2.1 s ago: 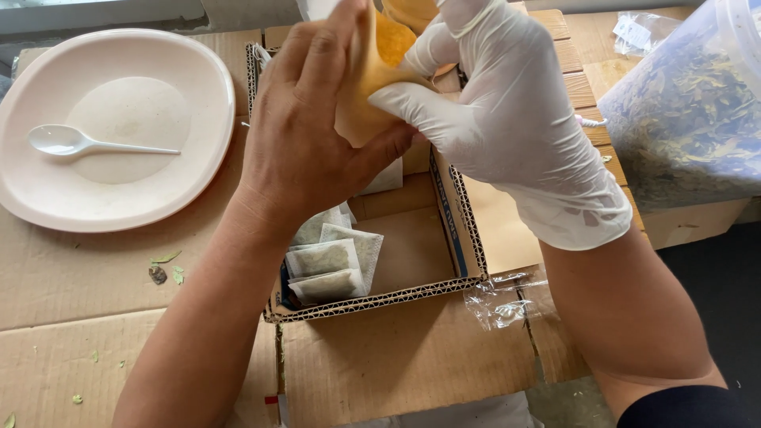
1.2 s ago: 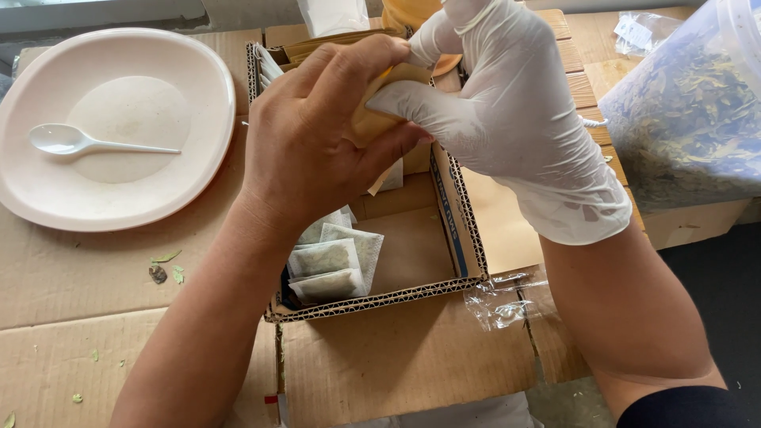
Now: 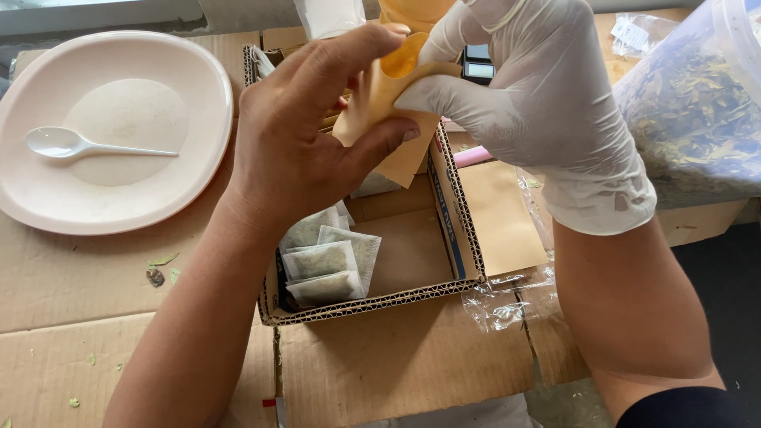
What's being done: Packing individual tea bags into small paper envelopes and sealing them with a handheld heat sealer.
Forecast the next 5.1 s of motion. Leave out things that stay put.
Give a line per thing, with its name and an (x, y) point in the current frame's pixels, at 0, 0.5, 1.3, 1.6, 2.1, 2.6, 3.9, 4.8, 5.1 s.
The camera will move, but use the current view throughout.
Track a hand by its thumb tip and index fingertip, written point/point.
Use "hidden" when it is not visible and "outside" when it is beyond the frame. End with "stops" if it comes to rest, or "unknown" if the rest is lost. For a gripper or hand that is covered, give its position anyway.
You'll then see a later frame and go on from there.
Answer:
brown paper envelope: (386, 113) (400, 128) (404, 162) (400, 175) (395, 165) (396, 167) (384, 198) (381, 163) (382, 160)
white tea bag with string: (375, 184) hidden hidden hidden hidden hidden (377, 142) (400, 51) (382, 72)
left hand: (419, 118)/(388, 43) (416, 133)/(396, 55) (379, 106)/(375, 118) (381, 147)/(373, 128) (360, 131)/(366, 127) (352, 172)/(359, 147) (332, 182)/(358, 189) (333, 152)/(319, 130) (324, 143)/(316, 125)
right hand: (391, 80)/(423, 77) (399, 100)/(433, 97) (415, 131)/(372, 1) (400, 152)/(340, 36) (411, 143)/(345, 43) (421, 148)/(351, 44) (362, 141)/(350, 81) outside/(469, 39) (424, 43)/(435, 68)

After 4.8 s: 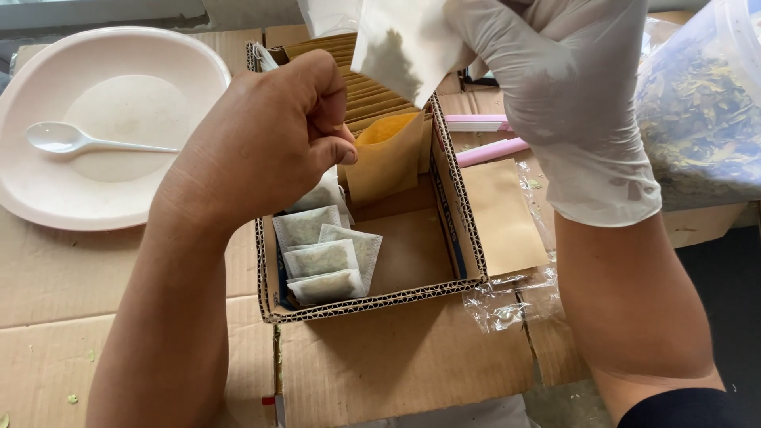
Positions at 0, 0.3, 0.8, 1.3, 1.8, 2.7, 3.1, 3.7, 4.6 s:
white tea bag with string: (404, 48) (386, 68) (384, 78) (383, 73) (388, 73) (387, 80) (392, 78) stops
left hand: (335, 149)/(321, 127) (326, 140)/(318, 121) (332, 141)/(313, 124) (327, 137)/(318, 115) (331, 138)/(331, 123) (335, 140)/(313, 119) (329, 136)/(317, 120) (331, 140)/(327, 119) (341, 139)/(347, 124)
right hand: outside/(472, 37) (427, 40)/(438, 65) (420, 48)/(421, 58) (421, 43)/(422, 54) (417, 41)/(425, 52) (421, 40)/(417, 44) (424, 35)/(426, 41) (421, 33)/(432, 41) (423, 34)/(430, 58)

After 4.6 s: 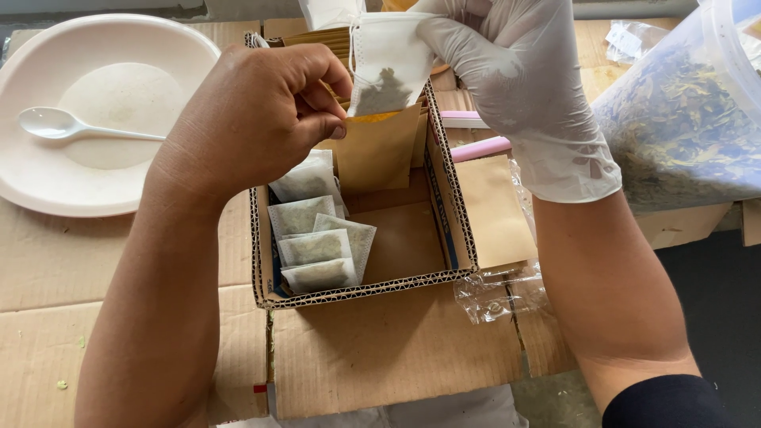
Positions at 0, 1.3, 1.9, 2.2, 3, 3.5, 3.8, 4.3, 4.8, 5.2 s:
brown paper envelope: (376, 151) (376, 151) (379, 147) (377, 149) (374, 155) (368, 163) (366, 160) (368, 152) (365, 169) (360, 149)
white tea bag with string: (390, 65) (370, 97) (373, 104) (372, 118) (372, 119) (371, 126) (370, 134) hidden hidden hidden
left hand: (338, 127)/(345, 112) (333, 132)/(330, 78) (331, 130)/(335, 98) (334, 133)/(332, 101) (334, 136)/(324, 102) (328, 139)/(326, 114) (331, 144)/(327, 120) (331, 143)/(315, 119) (326, 142)/(307, 120) (315, 140)/(298, 121)
right hand: (420, 24)/(427, 48) (397, 80)/(379, 12) (406, 93)/(377, 31) (384, 131)/(359, 45) (384, 140)/(334, 46) (382, 151)/(330, 69) (387, 156)/(333, 78) (380, 155)/(324, 69) (374, 164)/(335, 98) (376, 142)/(315, 55)

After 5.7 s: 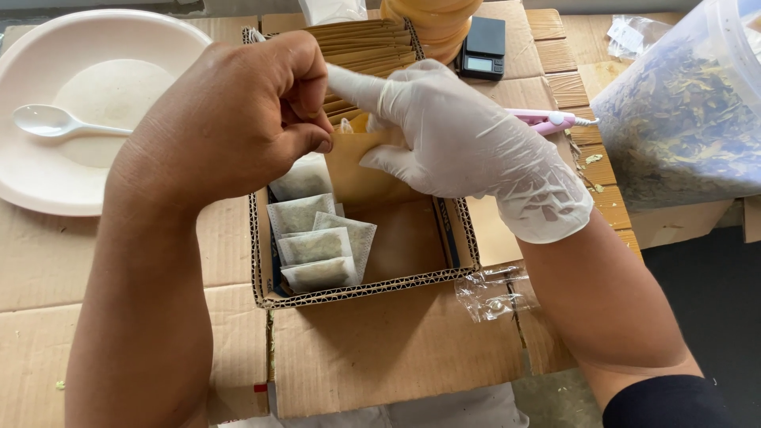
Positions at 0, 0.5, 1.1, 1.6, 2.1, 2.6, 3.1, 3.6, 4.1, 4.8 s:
left hand: (315, 141)/(299, 119) (310, 133)/(293, 116) (305, 132)/(290, 117) (315, 140)/(300, 120) (323, 142)/(305, 125) (314, 135)/(336, 132) (338, 156)/(357, 145) (347, 163)/(356, 128) (347, 150)/(335, 115) (339, 145)/(333, 115)
right hand: (370, 156)/(313, 78) (364, 151)/(307, 76) (372, 147)/(307, 52) (374, 157)/(312, 73) (375, 162)/(326, 114) (392, 130)/(361, 33) (405, 128)/(355, 60) (401, 131)/(357, 61) (401, 137)/(351, 64) (399, 138)/(359, 65)

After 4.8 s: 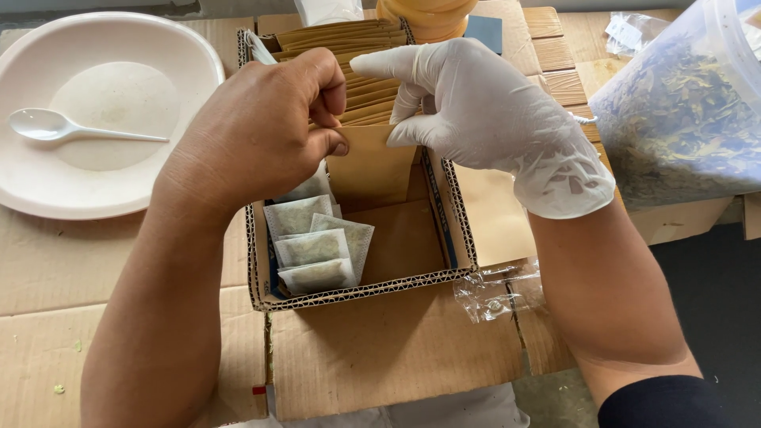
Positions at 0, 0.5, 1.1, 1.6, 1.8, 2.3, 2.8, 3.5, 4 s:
brown paper envelope: (373, 164) (371, 165) (374, 157) (376, 162) (376, 164) (378, 151) (386, 133) stops
pink handheld heat sealer: (534, 120) (534, 120) (534, 120) (534, 120) (534, 120) (534, 120) (534, 120) (547, 129) (540, 128)
left hand: (335, 145)/(329, 115) (340, 153)/(334, 119) (345, 152)/(342, 107) (348, 163)/(347, 130) (344, 163)/(345, 134) (340, 155)/(334, 118) (403, 151)/(387, 74) (553, 200)/(513, 144) (561, 192)/(562, 116)
right hand: (395, 137)/(353, 65) (392, 138)/(349, 70) (388, 119)/(361, 34) (394, 126)/(363, 51) (397, 127)/(364, 60) (391, 122)/(368, 52) (432, 111)/(404, 52) (572, 139)/(535, 95) (534, 142)/(517, 123)

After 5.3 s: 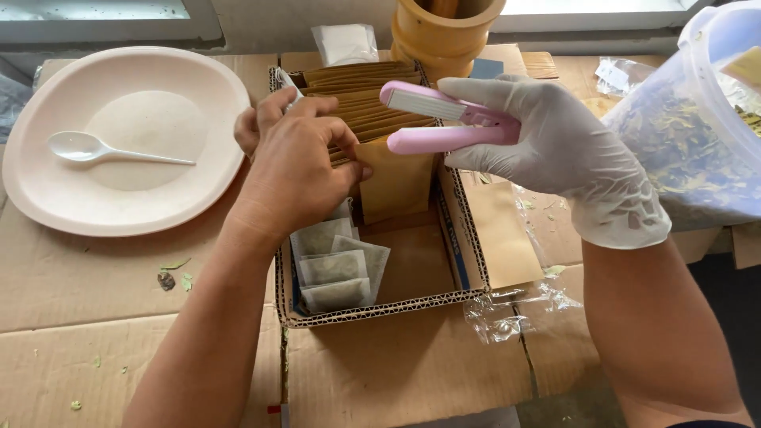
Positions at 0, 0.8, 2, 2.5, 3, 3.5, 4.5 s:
pink handheld heat sealer: (449, 120) (417, 141) (413, 143) (416, 147) (417, 140) (410, 145) (417, 141)
left hand: (370, 173)/(359, 161) (360, 170)/(355, 165) (376, 175)/(362, 171) (377, 180)/(371, 171) (378, 173)/(371, 163) (376, 175)/(364, 167) (369, 174)/(361, 169)
right hand: (455, 158)/(443, 88) (427, 162)/(403, 117) (417, 154)/(401, 146) (417, 158)/(403, 152) (420, 155)/(399, 128) (409, 163)/(396, 132) (421, 163)/(400, 120)

